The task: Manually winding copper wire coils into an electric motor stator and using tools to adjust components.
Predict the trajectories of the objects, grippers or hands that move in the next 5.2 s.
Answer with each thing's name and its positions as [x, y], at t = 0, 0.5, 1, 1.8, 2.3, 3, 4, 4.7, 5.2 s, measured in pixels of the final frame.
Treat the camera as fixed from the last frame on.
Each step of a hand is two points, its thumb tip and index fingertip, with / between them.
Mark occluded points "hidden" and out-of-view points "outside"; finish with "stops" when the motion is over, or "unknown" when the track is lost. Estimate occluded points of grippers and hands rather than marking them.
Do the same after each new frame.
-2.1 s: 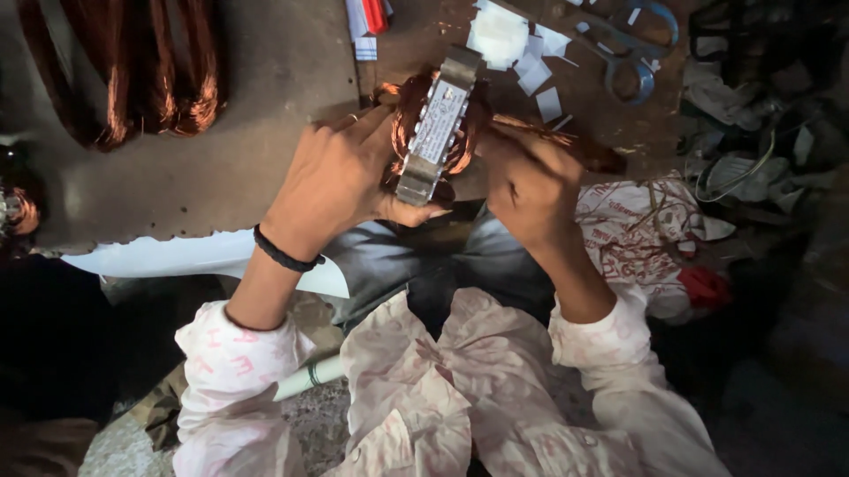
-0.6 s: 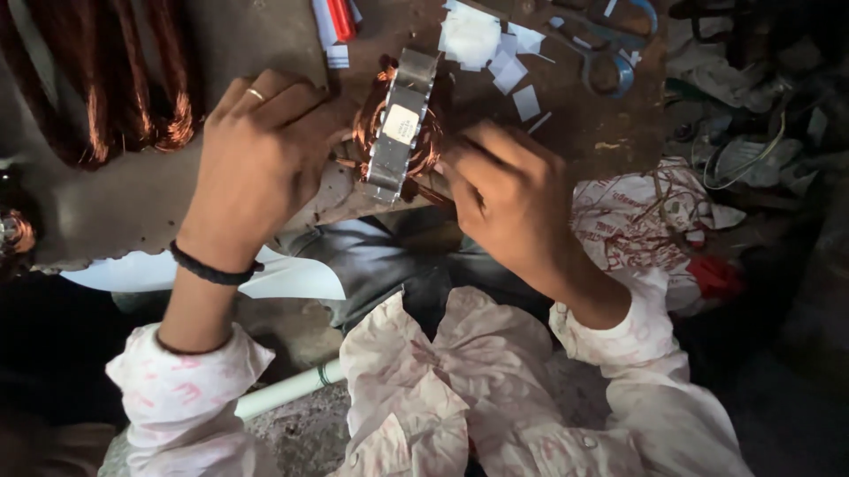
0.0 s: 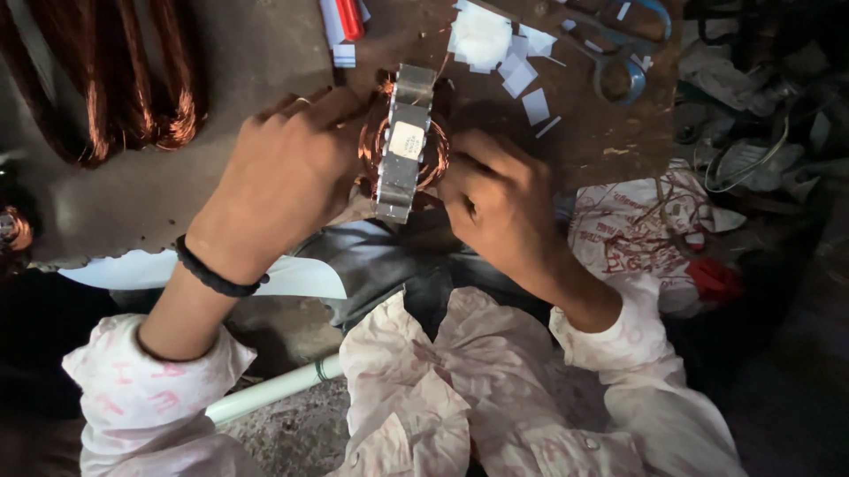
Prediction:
motor stator with copper windings: [405, 143] [402, 149] [400, 156] [404, 154] [405, 153] [406, 152] [413, 94] [383, 124] [391, 133]
small white insulation paper piece: [536, 106] [536, 106] [536, 106] [536, 106] [536, 106] [536, 106] [586, 170] stops
left hand: [336, 168]/[352, 146] [327, 171]/[343, 139] [358, 226]/[361, 185] [363, 218]/[369, 180] [362, 218]/[370, 179] [361, 219]/[357, 191] [438, 150]/[373, 100] [393, 182]/[373, 109] [404, 195]/[381, 131]
right hand: [449, 179]/[447, 176] [448, 177]/[445, 172] [435, 176]/[432, 167] [442, 174]/[444, 166] [434, 177]/[435, 160] [438, 173]/[442, 172] [578, 189]/[586, 178] [602, 176]/[596, 166] [599, 177]/[597, 163]

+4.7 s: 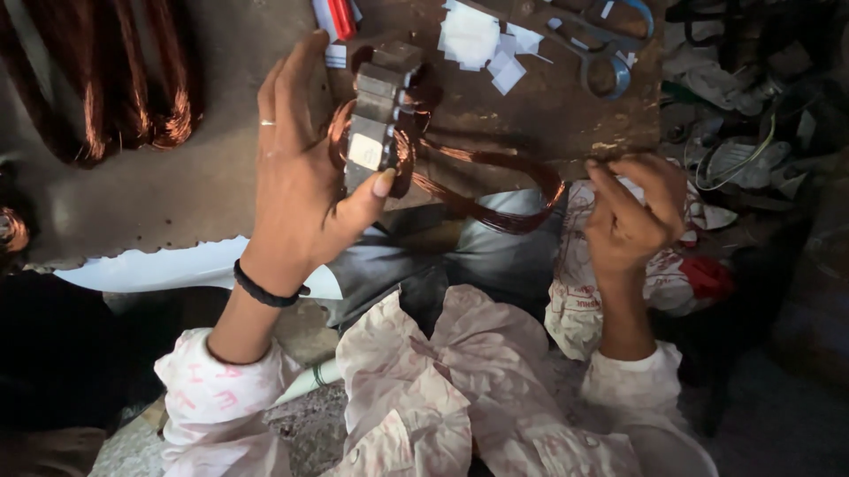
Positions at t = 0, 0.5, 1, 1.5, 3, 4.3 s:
motor stator with copper windings: [379, 119] [387, 129] [391, 131] stops
small white insulation paper piece: [580, 169] [580, 170] [483, 178] hidden hidden hidden
left hand: [391, 176]/[369, 104] [401, 190]/[378, 127] [404, 188]/[365, 105] [405, 190]/[368, 112] [405, 195]/[381, 118] [406, 193]/[379, 121]
right hand: [596, 172]/[590, 163] [593, 173]/[591, 159] [502, 175]/[501, 158] [434, 152]/[426, 131] stops

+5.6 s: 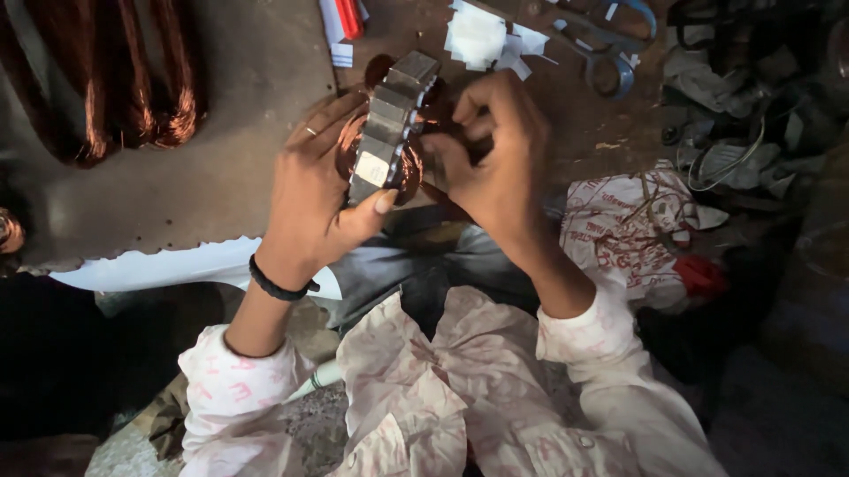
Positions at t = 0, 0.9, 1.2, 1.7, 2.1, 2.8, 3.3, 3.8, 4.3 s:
motor stator with copper windings: [390, 129] [379, 132] [377, 158] [355, 131] [375, 145] [390, 186] [390, 186] [390, 186] [404, 191]
loose copper wire coil: hidden hidden hidden [445, 193] [500, 185] [497, 208] [462, 214] [465, 211] [475, 173]
left hand: [401, 194]/[378, 117] [377, 208]/[338, 109] [366, 218]/[273, 113] [379, 96]/[364, 66] [373, 149]/[346, 105] [486, 282]/[497, 263] [455, 212]/[483, 199] [431, 291]/[398, 267] [414, 275]/[330, 180]
right hand: [431, 133]/[463, 112] [447, 174]/[414, 147] [449, 199]/[412, 165] [521, 215]/[468, 173] [595, 220]/[567, 229] [543, 285]/[548, 288] [449, 221]/[460, 168] [460, 212]/[474, 134] [467, 172]/[481, 93]

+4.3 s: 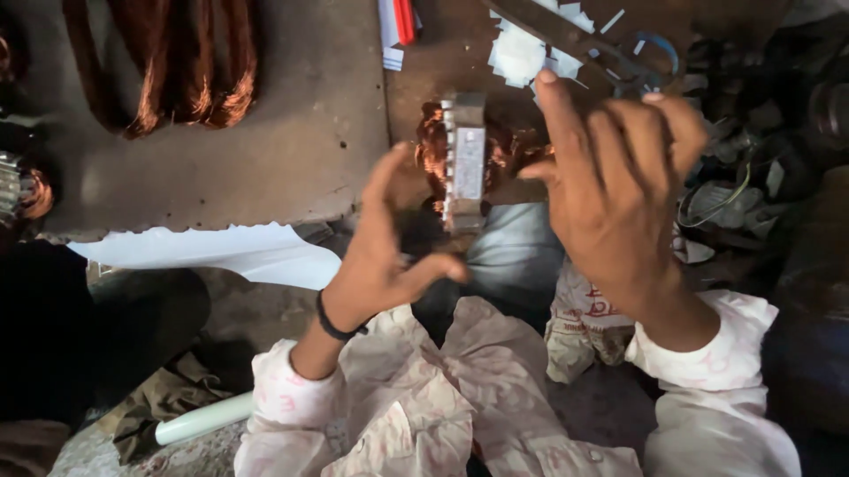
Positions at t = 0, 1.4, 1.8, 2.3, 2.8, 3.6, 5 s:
motor stator with copper windings: [463, 162] [464, 153] [470, 153] [465, 146] stops
loose copper wire coil: [528, 154] [548, 137] [556, 147] [556, 153] [552, 154] [551, 158] [548, 151]
left hand: [452, 250]/[390, 148] [420, 179]/[441, 172] [430, 158]/[441, 136] [421, 136]/[428, 123] [424, 140]/[431, 124] [417, 146]/[425, 133] [409, 161]/[390, 163]
right hand: [518, 154]/[547, 78] [536, 168]/[512, 157] [498, 172]/[516, 180] [500, 160]/[494, 146] [488, 161]/[500, 179] [481, 170]/[488, 175] [615, 142]/[603, 117]

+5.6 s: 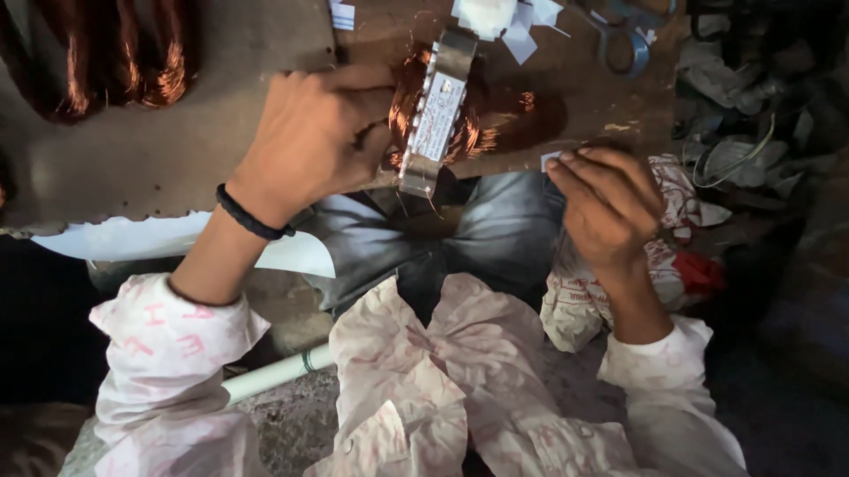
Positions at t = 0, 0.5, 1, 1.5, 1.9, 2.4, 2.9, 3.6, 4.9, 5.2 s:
loose copper wire coil: [517, 125] [517, 125] [517, 125] [517, 125] [517, 125] [517, 125] [517, 125] [517, 125] [468, 195] [471, 204]
small white insulation paper piece: [550, 162] [514, 177] hidden hidden hidden hidden hidden hidden hidden hidden
left hand: [379, 131]/[385, 115] [376, 131]/[389, 107] [378, 130]/[390, 112] [377, 130]/[389, 112] [377, 132]/[392, 110] [376, 130]/[392, 109] [378, 127]/[393, 106] [388, 130]/[415, 118] [378, 134]/[381, 103] [365, 138]/[375, 108]
right hand: [562, 162]/[552, 159] [539, 166]/[520, 156] [475, 152]/[487, 157] [475, 145]/[481, 150] [480, 145]/[490, 152] [471, 142]/[478, 148] [447, 181]/[463, 179] [492, 121]/[501, 89] [469, 149]/[470, 127] [462, 151]/[472, 142]

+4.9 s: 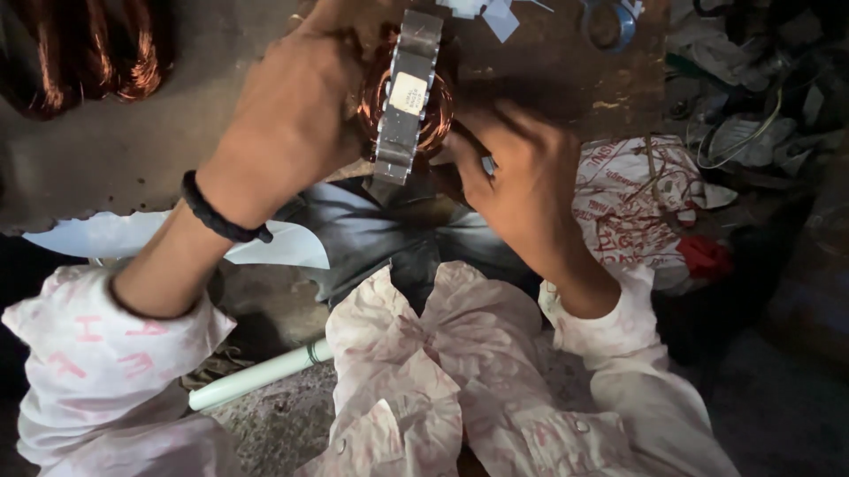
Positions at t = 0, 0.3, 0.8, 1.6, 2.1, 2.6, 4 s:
motor stator with copper windings: [407, 98] [411, 97] [409, 100] [421, 99] [420, 103] stops
loose copper wire coil: [448, 183] [454, 192] [461, 188] [464, 200] [462, 201] [467, 203] [469, 198]
left hand: [358, 122]/[359, 88] [345, 126]/[354, 94] [347, 122]/[347, 90] [351, 114]/[361, 88] [375, 124]/[382, 80] [364, 124]/[382, 100] [361, 105]/[374, 74]
right hand: [452, 134]/[452, 110] [446, 136]/[456, 127] [447, 127]/[446, 113] [451, 131]/[450, 123] [448, 125]/[447, 113] [457, 132]/[452, 123] [464, 137]/[478, 122]

